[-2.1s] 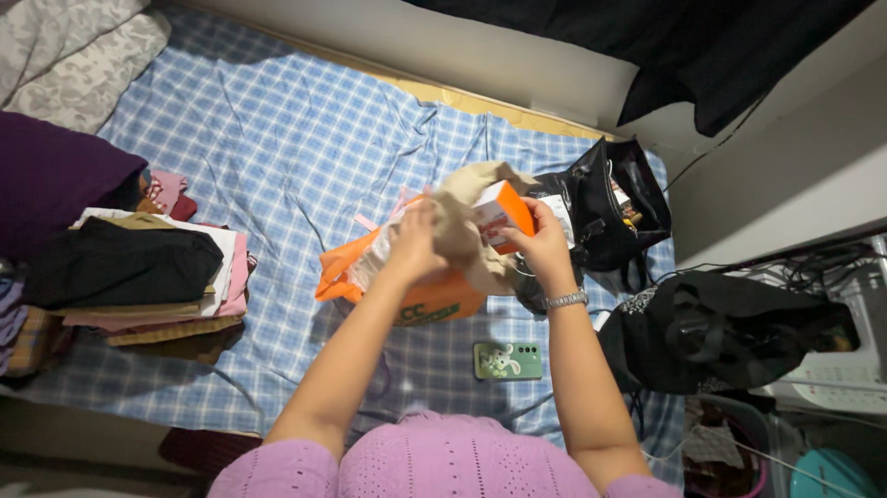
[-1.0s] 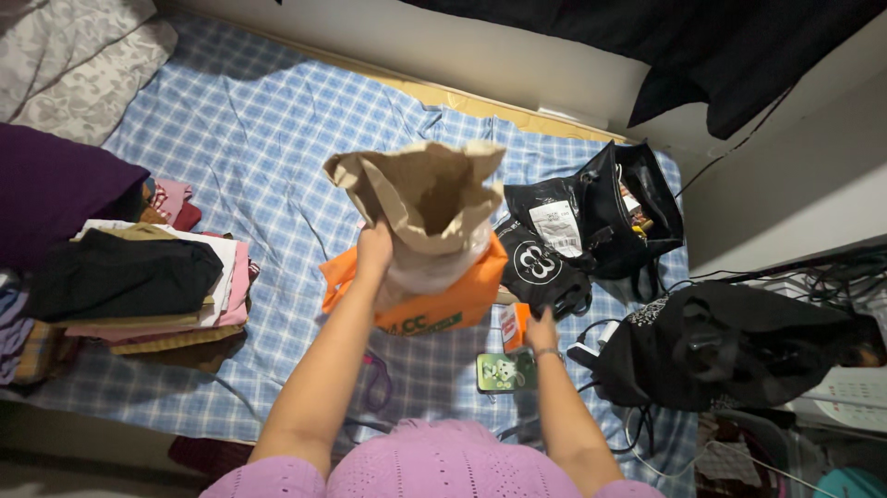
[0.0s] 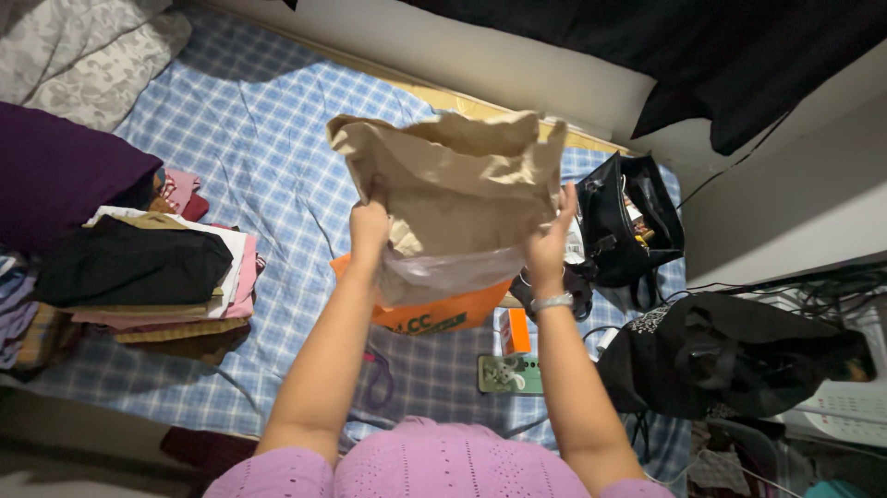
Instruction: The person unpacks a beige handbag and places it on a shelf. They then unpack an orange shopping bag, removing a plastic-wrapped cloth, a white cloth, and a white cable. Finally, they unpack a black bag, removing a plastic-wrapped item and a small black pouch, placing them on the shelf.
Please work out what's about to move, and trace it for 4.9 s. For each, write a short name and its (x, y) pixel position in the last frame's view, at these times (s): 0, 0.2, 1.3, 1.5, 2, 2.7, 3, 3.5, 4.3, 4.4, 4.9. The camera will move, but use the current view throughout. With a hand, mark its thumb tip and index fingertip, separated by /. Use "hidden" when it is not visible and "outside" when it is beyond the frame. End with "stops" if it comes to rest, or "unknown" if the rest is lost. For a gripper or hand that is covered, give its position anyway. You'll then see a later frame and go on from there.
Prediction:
brown paper bag in clear plastic wrap: (450, 201) (453, 193) (502, 198) (488, 212) (482, 260) (502, 228) (482, 218) (486, 201) (427, 191) (445, 199) (466, 206)
left hand: (379, 178)/(386, 207) (406, 187)/(423, 205) (444, 218)/(450, 185) (445, 213)/(440, 175) (503, 234)/(526, 199) (474, 247)/(479, 219) (455, 219)/(460, 193) (482, 246)/(436, 170) (436, 192)/(414, 169) (450, 205)/(423, 177) (439, 192)/(459, 188)
right hand: (529, 214)/(567, 187) (467, 252)/(512, 183) (504, 230)/(526, 216) (497, 229)/(518, 185) (476, 244)/(475, 223) (496, 218)/(495, 194) (514, 207)/(524, 182) (483, 243)/(503, 202) (483, 240)/(514, 214) (478, 243)/(502, 221) (480, 241)/(503, 207)

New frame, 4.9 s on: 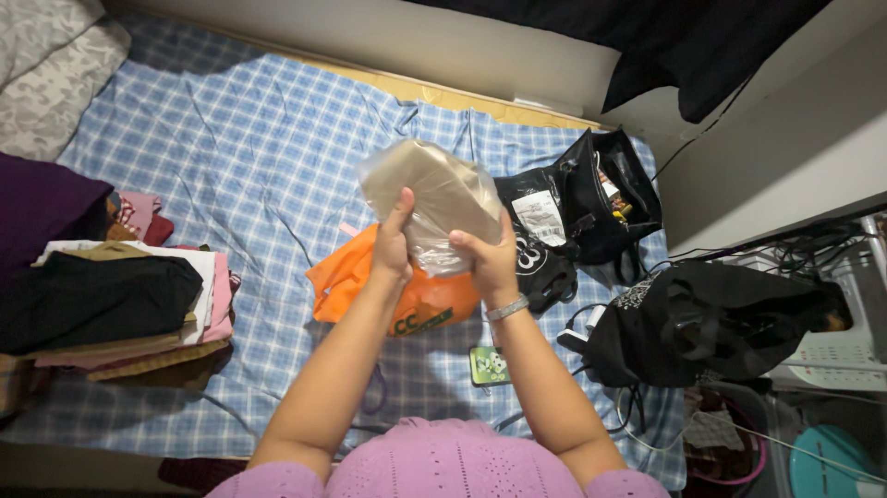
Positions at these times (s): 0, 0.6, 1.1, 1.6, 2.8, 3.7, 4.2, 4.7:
brown paper bag in clear plastic wrap: (435, 202) (480, 202) (482, 217) (498, 311) (493, 287) (502, 271) (481, 281) hidden
orange shopping bag: (405, 290) (408, 282) (411, 282) (434, 282) (425, 297) (418, 276) (434, 290) (434, 290)
white plastic bag: hidden hidden hidden hidden hidden (452, 268) (450, 236) (487, 238)
left hand: (406, 192)/(427, 184) (406, 220)/(392, 215) (356, 266)/(343, 261) (417, 244)/(422, 243) (405, 332)/(399, 323) (439, 268)/(440, 266) (441, 207)/(443, 203) (456, 220)/(454, 207)
right hand: (453, 236)/(473, 199) (493, 226)/(515, 200) (495, 239)/(515, 214) (503, 300)/(506, 280) (504, 288)/(514, 260) (518, 280)/(529, 251) (493, 287)/(499, 252) (504, 261)/(497, 246)

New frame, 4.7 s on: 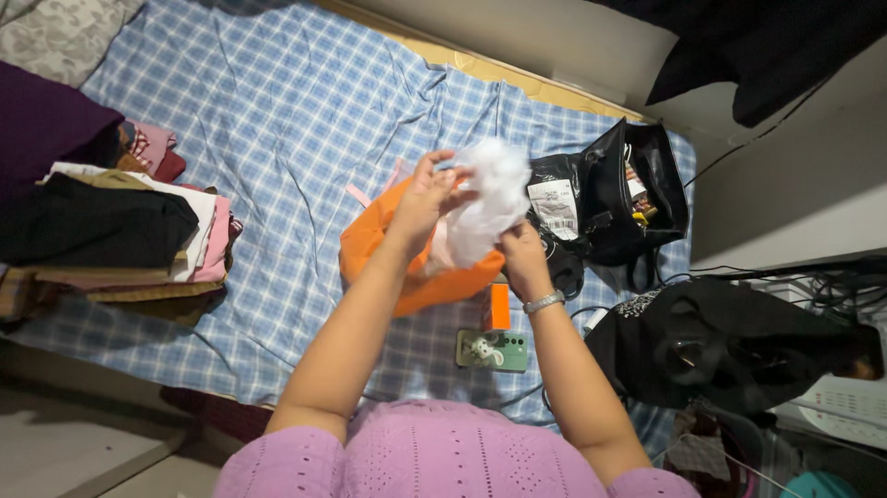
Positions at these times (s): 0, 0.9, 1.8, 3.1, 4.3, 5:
white plastic bag: (481, 202) (518, 199) (465, 250) (460, 252) (447, 234) (447, 231)
left hand: (448, 176)/(449, 162) (457, 214)/(458, 211) (456, 216)/(453, 221) (468, 233)/(485, 221) (459, 237)/(467, 213) (458, 222)/(466, 216)
right hand: (496, 230)/(491, 213) (540, 221)/(546, 199) (476, 274)/(486, 238) (474, 263)/(477, 259) (468, 240)/(469, 227) (475, 225)/(478, 215)

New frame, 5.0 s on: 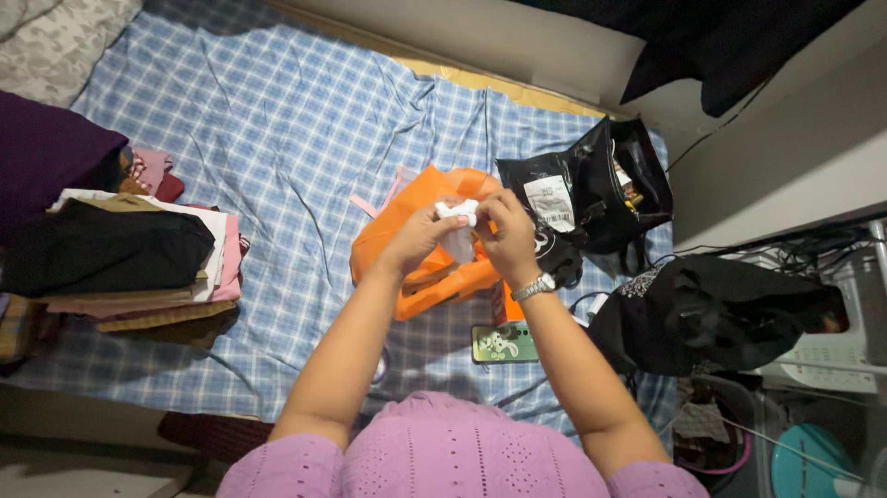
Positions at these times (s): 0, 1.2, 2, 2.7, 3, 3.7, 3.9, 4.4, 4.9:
orange shopping bag: (423, 246) (430, 224) (433, 249) (420, 231) (413, 225) (318, 184) (319, 179) (307, 135) (307, 135)
white plastic bag: (457, 221) (443, 249) (373, 201) (304, 153) stops
left hand: (458, 219)/(465, 213) (356, 222)/(355, 221) (352, 235)/(347, 223) (350, 190)/(344, 191) (328, 180)/(339, 173) (300, 150)/(283, 123) (314, 179)/(279, 143) (385, 216)/(380, 195) (403, 217)/(410, 201)
right hand: (475, 220)/(479, 210) (453, 269)/(452, 250) (452, 261)/(455, 244) (492, 246)/(517, 206) (509, 237)/(506, 230) (381, 240)/(373, 231) (389, 232)/(381, 217) (460, 270)/(458, 258) (446, 279)/(436, 260)

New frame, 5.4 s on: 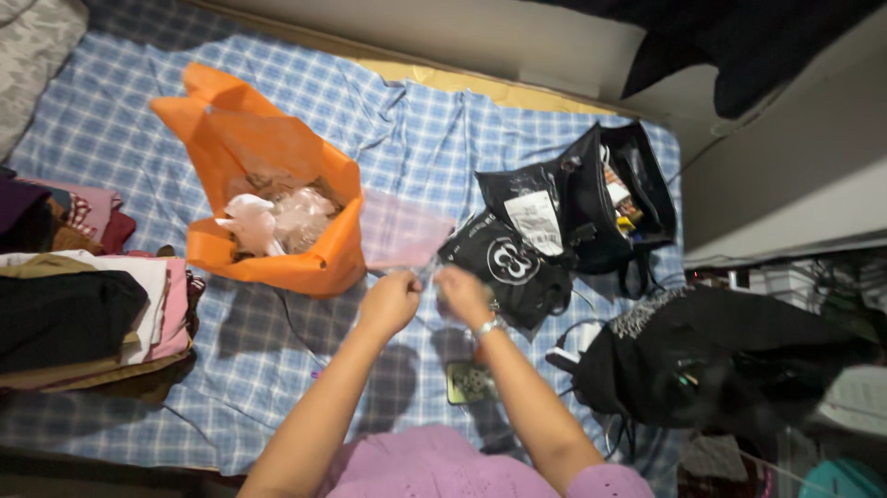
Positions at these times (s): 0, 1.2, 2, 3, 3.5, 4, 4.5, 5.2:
white charger with cable: (423, 274) (453, 278) (533, 282) (539, 305) (534, 280) (511, 275) (525, 306) (521, 291)
left hand: (411, 292)/(416, 286) (499, 251)/(504, 273) (523, 305)/(524, 322) (533, 314)/(549, 317) (530, 301)/(550, 291) (535, 291)/(527, 246) (512, 285)/(563, 318) (545, 326)/(531, 307)
right hand: (441, 279)/(438, 279) (530, 340)/(528, 322) (549, 298)/(538, 302) (566, 317)/(566, 298) (568, 286)/(559, 277) (524, 351)/(511, 329) (564, 292)/(556, 278) (550, 329)/(541, 297)

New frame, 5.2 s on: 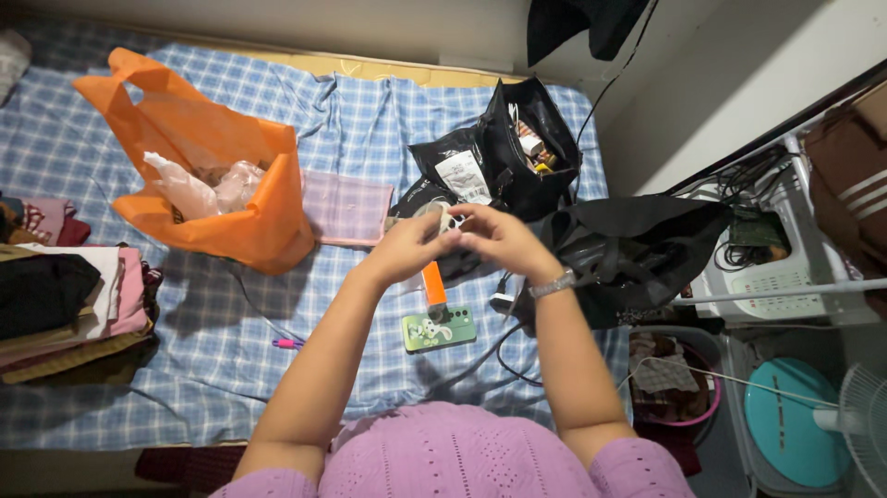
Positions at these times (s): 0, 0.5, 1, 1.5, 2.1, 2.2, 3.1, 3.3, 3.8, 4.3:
white charger with cable: (443, 224) (427, 229) (441, 219) (444, 233) (437, 236) (438, 238) (461, 224) (463, 210) (452, 216) (452, 209)
left hand: (455, 235)/(448, 230) (421, 193)/(441, 183) (454, 224)/(448, 224) (442, 214)/(440, 235) (433, 208)/(439, 207) (441, 213)/(445, 214) (461, 191)/(459, 206) (455, 185)/(452, 195) (438, 194)/(436, 204) (378, 214)/(371, 229)
right hand: (462, 241)/(453, 216) (446, 232)/(438, 219) (451, 218)/(453, 207) (461, 213)/(456, 200) (451, 231)/(443, 242) (457, 226)/(446, 236) (478, 211)/(470, 202) (482, 203)/(460, 200) (456, 215)/(456, 200) (455, 207)/(455, 197)

